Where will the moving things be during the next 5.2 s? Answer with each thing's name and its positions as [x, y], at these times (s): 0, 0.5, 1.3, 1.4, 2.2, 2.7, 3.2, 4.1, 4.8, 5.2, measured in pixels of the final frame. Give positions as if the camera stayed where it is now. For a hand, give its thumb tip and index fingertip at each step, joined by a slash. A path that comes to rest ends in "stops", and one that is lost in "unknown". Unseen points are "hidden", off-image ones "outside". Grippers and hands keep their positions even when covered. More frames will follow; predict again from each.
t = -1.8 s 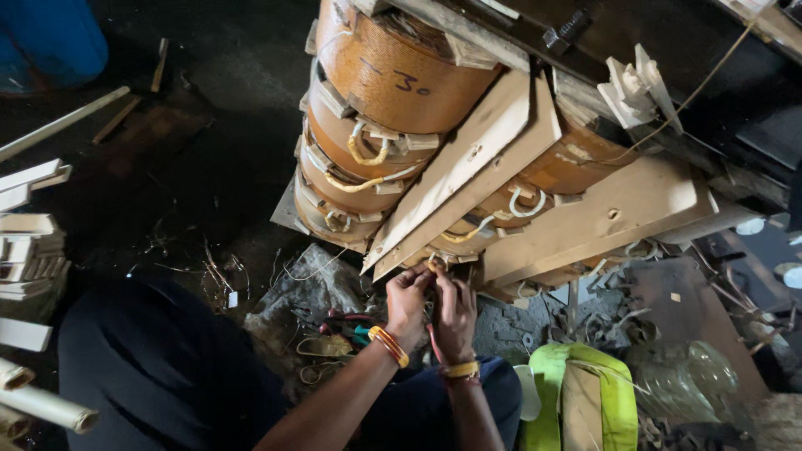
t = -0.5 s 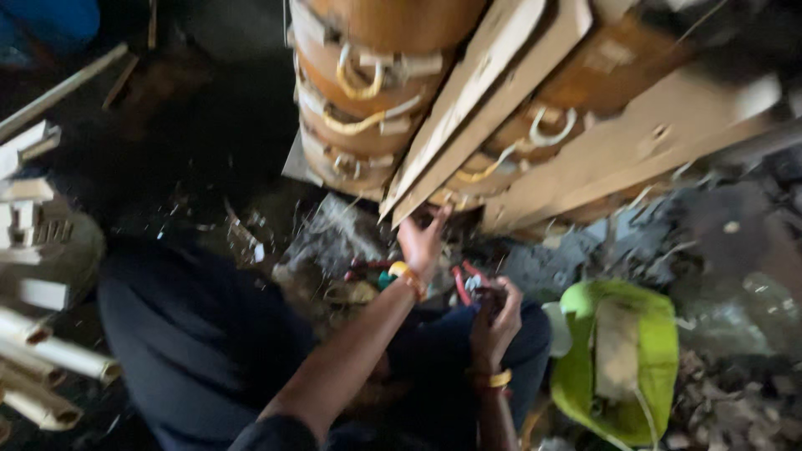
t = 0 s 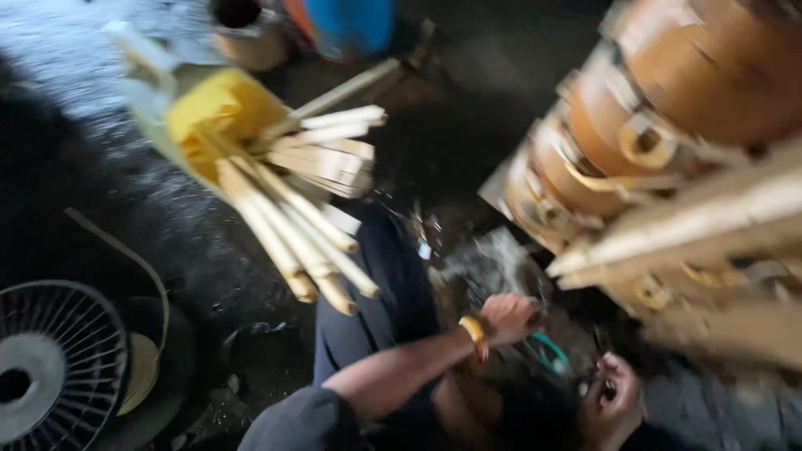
long cream paper tube: [336, 95] [336, 95] [398, 97] [451, 74] [522, 166] hidden hidden hidden hidden hidden
wide yellow paper sheet: [232, 110] [232, 110] [305, 149] [302, 146] [221, 102] [182, 94] [480, 351] [541, 366] [504, 364] [487, 350]
narrow yellow paper strip: hidden hidden hidden hidden hidden hidden [493, 374] outside outside outside
left hand: [546, 327]/[543, 310] [385, 325]/[383, 318] [310, 151]/[310, 147] [300, 147]/[303, 148] [123, 90]/[97, 37] [71, 78]/outside [446, 296]/[503, 275] [594, 426]/[622, 410] [599, 433]/[597, 428] [612, 406]/[612, 384]
right hand: [598, 369]/[606, 362] [436, 188]/[431, 172] [376, 83]/[362, 76] [465, 67]/[436, 44] [491, 161]/[500, 106] [430, 157]/[467, 61] [533, 382]/[538, 365] outside outside outside

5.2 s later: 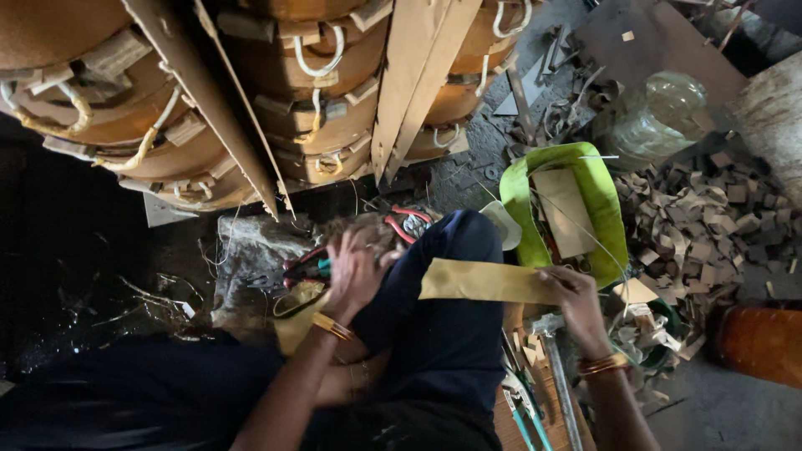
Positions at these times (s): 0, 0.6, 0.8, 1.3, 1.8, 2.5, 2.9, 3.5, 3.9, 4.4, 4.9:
narrow yellow paper strip: [489, 282] [471, 278] [468, 276] [472, 278] [474, 279] [475, 284] [472, 288] [452, 287] [375, 266] [353, 262] [333, 278]
left hand: [397, 256]/[385, 241] [425, 268]/[430, 264] [418, 265]/[430, 264] [437, 271]/[435, 261] [431, 270]/[432, 268] [425, 283]/[438, 276] [441, 286]/[447, 280] [396, 306]/[398, 299] [323, 306]/[338, 300] [311, 273]/[324, 275] [314, 212]/[326, 206]
right hand: [545, 274]/[537, 269] [526, 280]/[520, 277] [527, 284]/[517, 280] [516, 279]/[516, 267] [527, 285]/[523, 285] [534, 289]/[521, 283] [514, 284]/[512, 280] [527, 256]/[523, 253] [503, 250]/[501, 230] [499, 254]/[495, 226] [506, 260]/[494, 228]

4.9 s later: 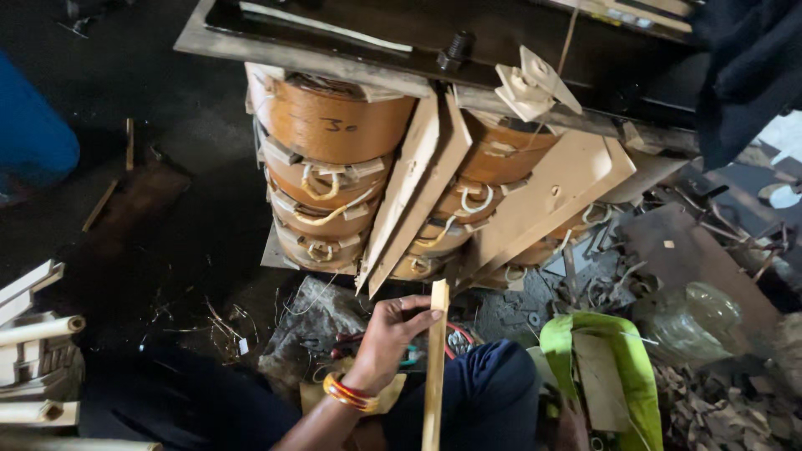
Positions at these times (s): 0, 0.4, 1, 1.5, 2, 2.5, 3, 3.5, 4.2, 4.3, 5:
narrow yellow paper strip: [435, 370] [447, 368] [477, 337] [515, 315] [493, 291] [506, 276] [488, 212] [475, 215] [487, 216] [485, 217] [491, 224]
left hand: [438, 312]/[446, 310] [465, 319]/[471, 303] [484, 301]/[480, 272] [464, 242]/[467, 217] [484, 225]/[490, 215] [497, 210]/[492, 195] [508, 201]/[506, 191] [480, 209]/[478, 202] [498, 218]/[490, 199] [490, 221]/[485, 208] [485, 244]/[475, 216]
right hand: [553, 408]/[548, 372] [518, 370]/[516, 339] [512, 301]/[509, 278] [519, 263]/[504, 265] [489, 241]/[476, 239] [488, 225]/[475, 222] [486, 223]/[476, 220] [474, 227]/[462, 217] [481, 229]/[471, 217] [480, 231]/[472, 216] [498, 218]/[495, 224]

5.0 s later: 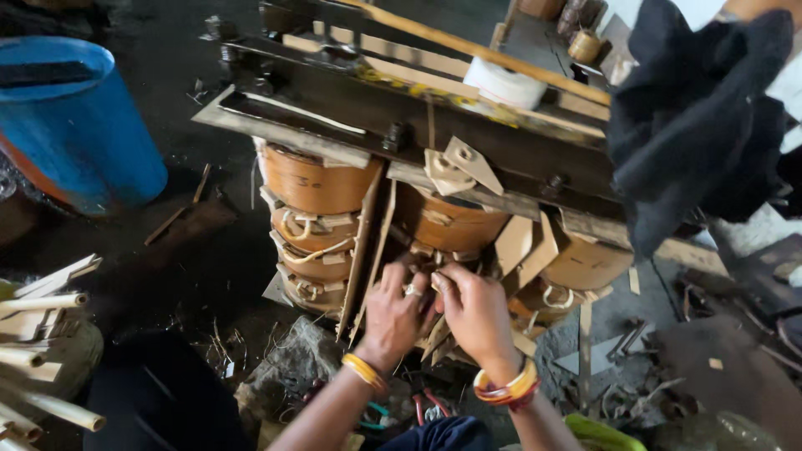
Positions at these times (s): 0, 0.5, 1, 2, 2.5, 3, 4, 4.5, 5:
narrow yellow paper strip: [435, 283] [398, 241] [448, 220] [445, 225] [439, 235] [434, 244] [446, 348] [419, 330] [418, 228]
left hand: [430, 302]/[424, 273] [426, 275]/[421, 271] [427, 287]/[426, 277] [423, 306]/[434, 287] [435, 308]/[430, 289] [438, 316]/[430, 291] [442, 305]/[432, 314] [412, 286]/[418, 273] [424, 269]/[427, 273]
right hand: [435, 277]/[436, 283] [449, 291]/[436, 277] [441, 284]/[428, 269] [454, 274]/[452, 273] [449, 269]/[450, 267] [445, 271]/[444, 264] [453, 288]/[440, 273] [440, 276]/[439, 260] [438, 282]/[436, 267]

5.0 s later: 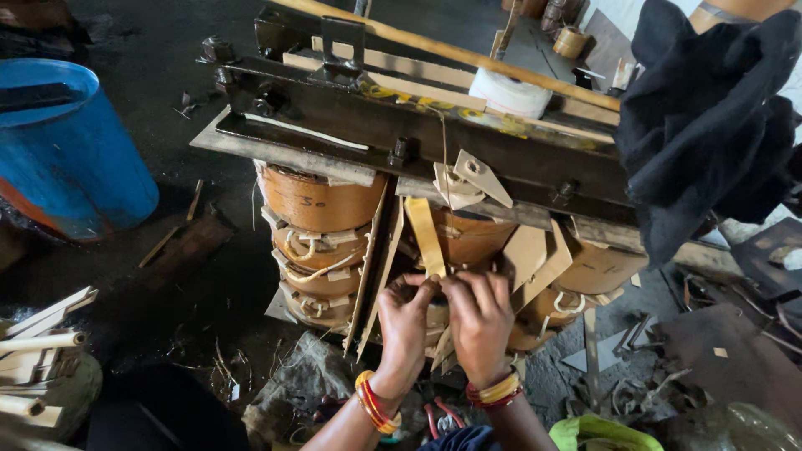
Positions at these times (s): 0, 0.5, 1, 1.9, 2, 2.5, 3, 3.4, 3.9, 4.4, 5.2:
narrow yellow paper strip: [426, 238] [442, 232] [443, 234] [449, 230] [448, 233] [445, 233] [444, 236] [441, 239] [447, 251] [423, 311] [433, 325]
left hand: [434, 280]/[437, 284] [437, 284]/[434, 276] [439, 296]/[434, 279] [453, 298]/[445, 285] [453, 299]/[447, 280] [435, 307]/[439, 282] [434, 285]/[431, 273] [437, 282]/[431, 276] [436, 294]/[431, 281] [415, 321]/[425, 333] [443, 317]/[439, 324]
right hand: [451, 294]/[449, 279] [455, 291]/[445, 269] [461, 288]/[446, 273] [469, 284]/[454, 267] [468, 286]/[455, 269] [464, 282]/[453, 266] [462, 281]/[452, 265] [458, 284]/[449, 270] [457, 287]/[446, 275] [459, 287]/[446, 271] [449, 287]/[443, 275]

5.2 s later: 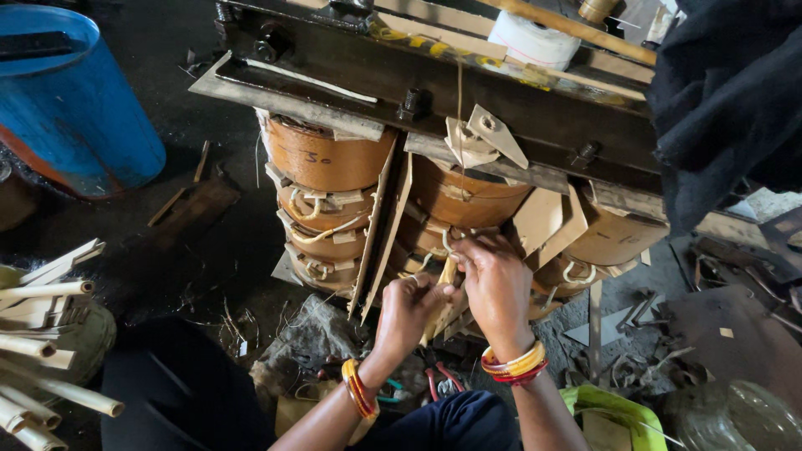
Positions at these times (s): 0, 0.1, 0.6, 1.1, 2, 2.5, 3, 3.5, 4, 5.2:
narrow yellow paper strip: [441, 294] [439, 309] [434, 328] [434, 268] [453, 212] [459, 211] [461, 214] [451, 220] [454, 228] [434, 267]
left hand: [452, 287]/[447, 294] [451, 289]/[451, 296] [450, 280]/[452, 294] [447, 252]/[449, 245] [436, 257]/[439, 244] [438, 253]/[443, 245] [434, 254]/[436, 245] [436, 245]/[440, 254] [441, 247]/[414, 248] [421, 272]/[427, 289]
right hand: [460, 257]/[454, 245] [458, 257]/[455, 248] [462, 281]/[454, 250] [467, 255]/[469, 245] [450, 257]/[449, 246] [455, 256]/[454, 249] [460, 258]/[454, 247] [452, 255]/[450, 246] stops

